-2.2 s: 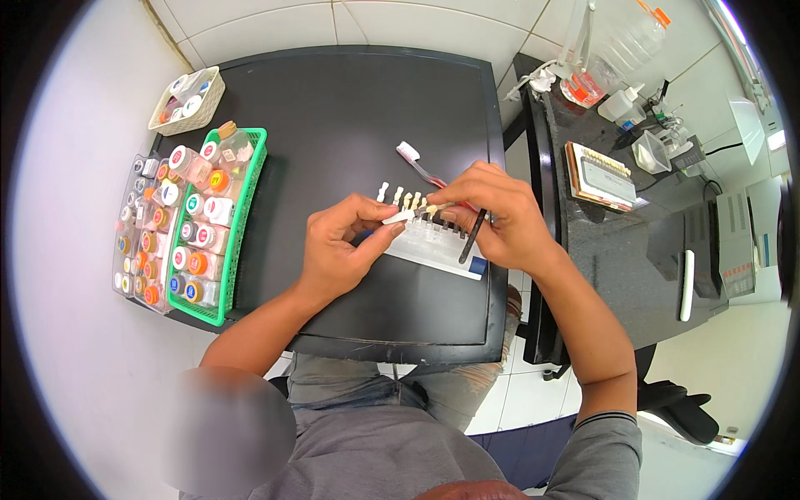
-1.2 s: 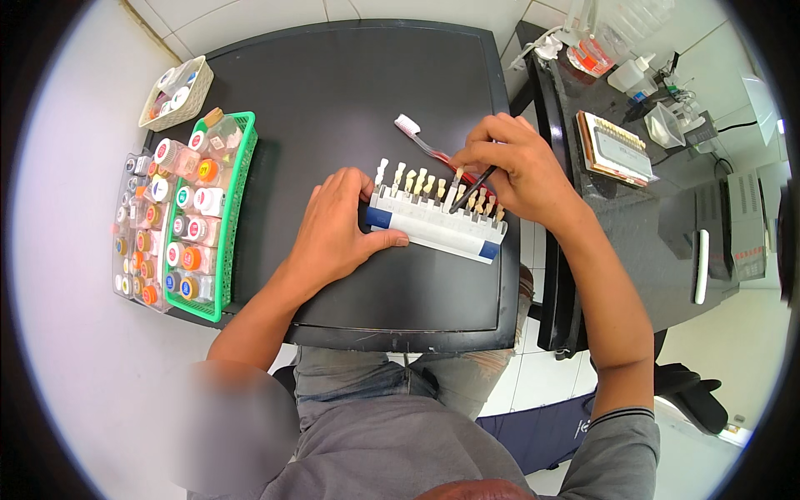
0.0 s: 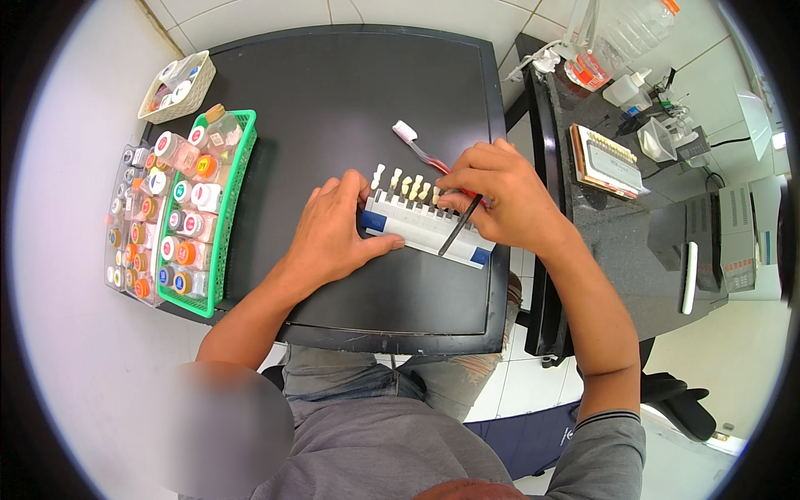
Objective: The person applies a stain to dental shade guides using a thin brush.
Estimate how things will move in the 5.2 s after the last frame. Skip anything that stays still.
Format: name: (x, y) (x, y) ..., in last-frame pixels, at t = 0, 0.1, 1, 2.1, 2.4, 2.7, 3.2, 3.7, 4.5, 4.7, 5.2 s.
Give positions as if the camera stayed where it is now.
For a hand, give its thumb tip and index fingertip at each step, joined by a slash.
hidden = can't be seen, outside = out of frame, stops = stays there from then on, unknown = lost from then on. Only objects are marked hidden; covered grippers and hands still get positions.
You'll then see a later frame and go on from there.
thin black-handled brush: (461, 222) (464, 224) (460, 204) (502, 158) (491, 178) (488, 193) (461, 233) (449, 241) (500, 205) (482, 220) (467, 171)
tooth shade tab: (458, 207) (458, 207) (453, 201) (467, 174) (446, 182) (442, 184) (419, 211) (416, 218) (408, 208) (409, 211) (400, 200)
tooth shade tab with blue-marked handle: hidden hidden hidden hidden hidden hidden hidden hidden (407, 200) (403, 198) (393, 192)
left hand: (394, 244)/(361, 201) (394, 243)/(361, 201) (396, 244)/(365, 203) (394, 244)/(362, 202) (389, 244)/(353, 202) (396, 234)/(362, 190) (406, 231)/(412, 209) (413, 244)/(413, 227) (410, 228)/(417, 215) (413, 232)/(418, 222) (396, 219)/(403, 210)
right hand: (456, 199)/(448, 185) (462, 193)/(444, 180) (466, 206)/(462, 197) (489, 154)/(489, 158) (472, 162)/(473, 166) (464, 172)/(465, 172) (438, 201)/(438, 194) (432, 216)/(434, 202) (442, 222)/(456, 202) (420, 232)/(443, 212) (503, 133)/(503, 132)

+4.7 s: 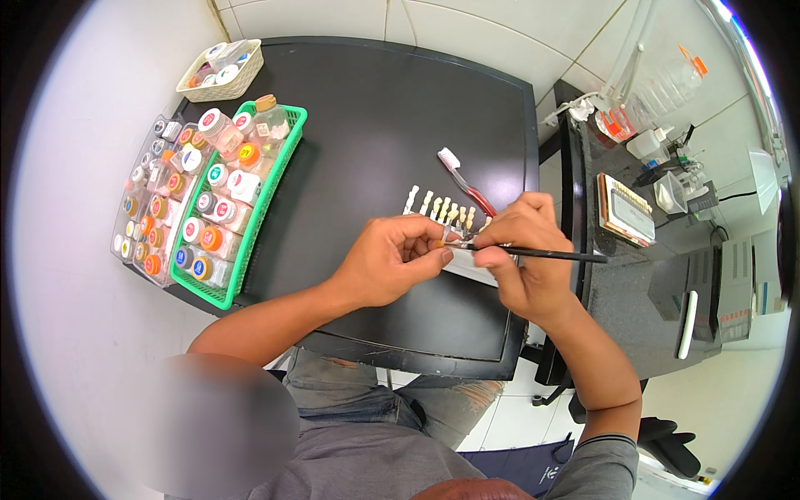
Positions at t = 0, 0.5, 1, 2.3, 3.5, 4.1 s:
thin black-handled brush: (525, 251) (506, 206) (495, 181) (520, 219) (528, 216) (515, 172)
red toothbrush with white bristles: (474, 194) (474, 194) (487, 193) (499, 188) (505, 187) (517, 174)
tooth shade tab: (451, 235) (443, 224) (456, 227) (433, 186) (439, 190) (443, 190)
tooth shade tab with blue-marked handle: (443, 222) (434, 215) (439, 215) (412, 182) (416, 183) (432, 186)
left hand: (450, 256)/(454, 247) (433, 242)/(439, 234) (436, 237)/(442, 233) (420, 202)/(429, 205) (421, 206)/(432, 205) (425, 212)/(439, 194)
right hand: (468, 256)/(489, 240) (546, 175)/(545, 174) (493, 198)/(503, 190) (528, 215)/(522, 199) (527, 208)/(527, 201) (525, 187)/(530, 178)

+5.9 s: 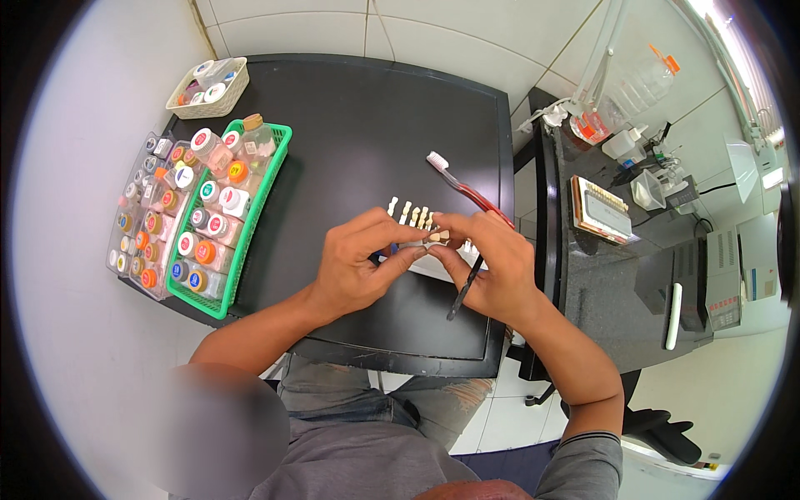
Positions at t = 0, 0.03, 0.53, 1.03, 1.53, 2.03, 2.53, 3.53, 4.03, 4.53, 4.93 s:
thin black-handled brush: (468, 282) (467, 280) (552, 230) (518, 247) (531, 234) (523, 236) (523, 236) (522, 222) (467, 189) (462, 255) (465, 247)
tooth shade tab: (422, 242) (422, 243) (426, 220) (426, 229) (429, 227) (427, 228) (428, 231) (421, 238) (433, 229) (436, 242) (436, 242)
tooth shade tab with blue-marked handle: (419, 239) (419, 239) (419, 219) (420, 228) (423, 226) (422, 227) (422, 229) (411, 244) (422, 229) hidden hidden
right hand: (440, 248)/(439, 218) (443, 247)/(440, 216) (509, 234)/(508, 214) (471, 238)/(480, 226) (493, 225)/(493, 223) (481, 231)/(484, 227) (481, 224)/(485, 220) (474, 223)/(481, 225) (485, 209)/(476, 195) (444, 254)/(447, 239) (448, 245)/(452, 236)

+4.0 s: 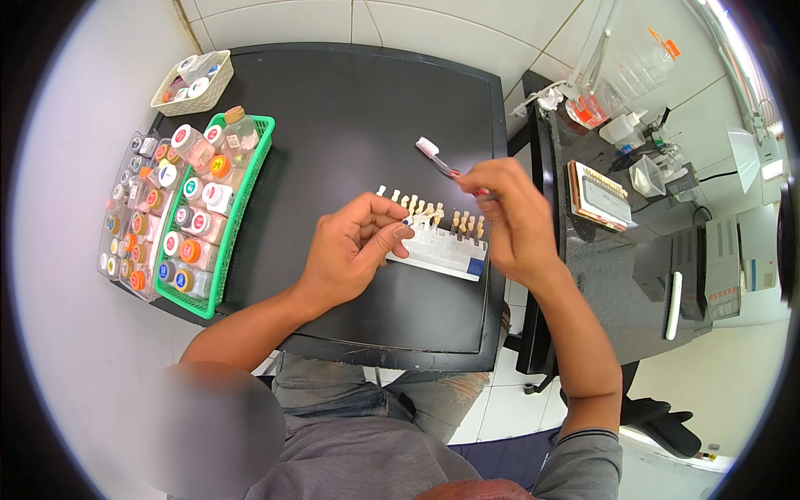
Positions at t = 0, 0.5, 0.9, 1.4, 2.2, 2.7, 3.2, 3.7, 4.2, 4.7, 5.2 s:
thin black-handled brush: (458, 176) (453, 246) (456, 237) (463, 218) (472, 193) (474, 194) (481, 193) (474, 215) (474, 221) (477, 217) (476, 205)
tooth shade tab: (422, 219) (428, 232) (429, 233) (434, 227) (454, 220) (462, 223) (463, 219) (465, 224) (461, 224) (455, 219) (455, 219)
left hand: (399, 227)/(406, 212) (405, 234)/(418, 227) (407, 242)/(423, 231) (407, 242)/(413, 219) (396, 266)/(377, 180) (401, 264)/(381, 178) (400, 261)/(380, 173) (400, 261)/(380, 173) (397, 259)/(378, 173) (398, 256)/(375, 176) (395, 255)/(377, 200)
right hand: (477, 197)/(467, 182) (434, 245)/(437, 229) (439, 235)/(442, 226) (448, 221)/(448, 209) (469, 199)/(459, 189) (470, 202)/(461, 191) (473, 202)/(465, 188) (485, 206)/(466, 200) (479, 215)/(464, 205) (476, 217)/(463, 208) (465, 221)/(468, 209)

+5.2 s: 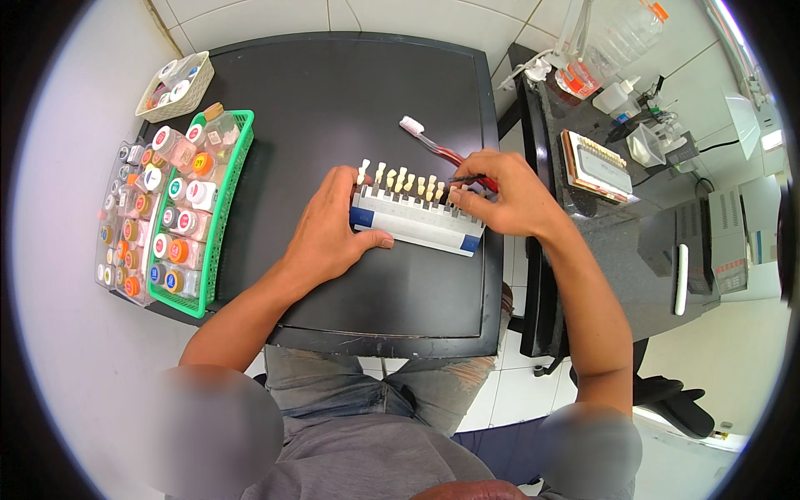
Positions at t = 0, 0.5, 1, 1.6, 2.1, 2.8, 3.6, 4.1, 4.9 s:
thin black-handled brush: (466, 181) (457, 181) (495, 155) (471, 187) (447, 218) (524, 179) (477, 217) (480, 216) (484, 197)
tooth shade tab: (450, 197) (449, 196) (459, 170) (425, 198) (422, 213) (429, 202) (424, 202) (424, 209) (424, 211)
left hand: (386, 239)/(364, 183) (384, 237)/(363, 185) (381, 241)/(358, 183) (400, 230)/(397, 201) (401, 235)/(405, 222) (398, 226)/(412, 215) (396, 216)/(414, 202) (395, 219)/(415, 209) (395, 224)/(413, 213)
right hand: (456, 198)/(459, 186) (451, 198)/(456, 193) (472, 156)/(473, 160) (433, 204)/(435, 199) (429, 219)/(430, 203) (482, 168)/(484, 152) (438, 208)/(441, 200) (439, 210)/(444, 204) (450, 191)/(454, 191)

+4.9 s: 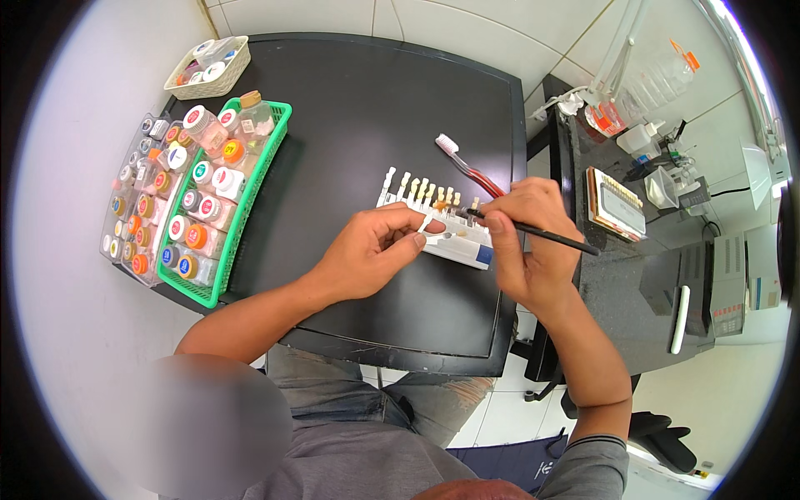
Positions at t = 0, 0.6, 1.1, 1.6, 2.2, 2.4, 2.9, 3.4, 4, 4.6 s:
thin black-handled brush: (519, 226) (514, 232) (539, 223) (534, 224) (547, 174) (552, 173) (551, 191) (529, 211) (537, 214) (545, 205)
tooth shade tab with blue-marked handle: (426, 221) (429, 220) (418, 209) (417, 209) (439, 171) (454, 133) (443, 161) (438, 173) (441, 178) (443, 192)
tooth shade tab: (451, 230) (452, 229) (438, 222) (437, 221) (442, 169) (443, 151) (437, 182) (434, 190) (437, 190) hidden
left hand: (423, 240)/(441, 231) (423, 239)/(442, 229) (415, 231)/(434, 220) (415, 229)/(432, 223) (416, 176)/(432, 156) (434, 143)/(446, 124) (427, 185)/(436, 150) (431, 195)/(433, 165) (434, 199)/(435, 169) (437, 205)/(437, 178)
right hand: (486, 217)/(492, 217) (483, 221)/(489, 222) (507, 208)/(509, 214) (503, 214)/(506, 220) (536, 169)/(523, 154) (537, 170)/(531, 159) (536, 190)/(524, 180) (504, 214)/(496, 194) (502, 214)/(497, 196) (519, 203)/(513, 187)

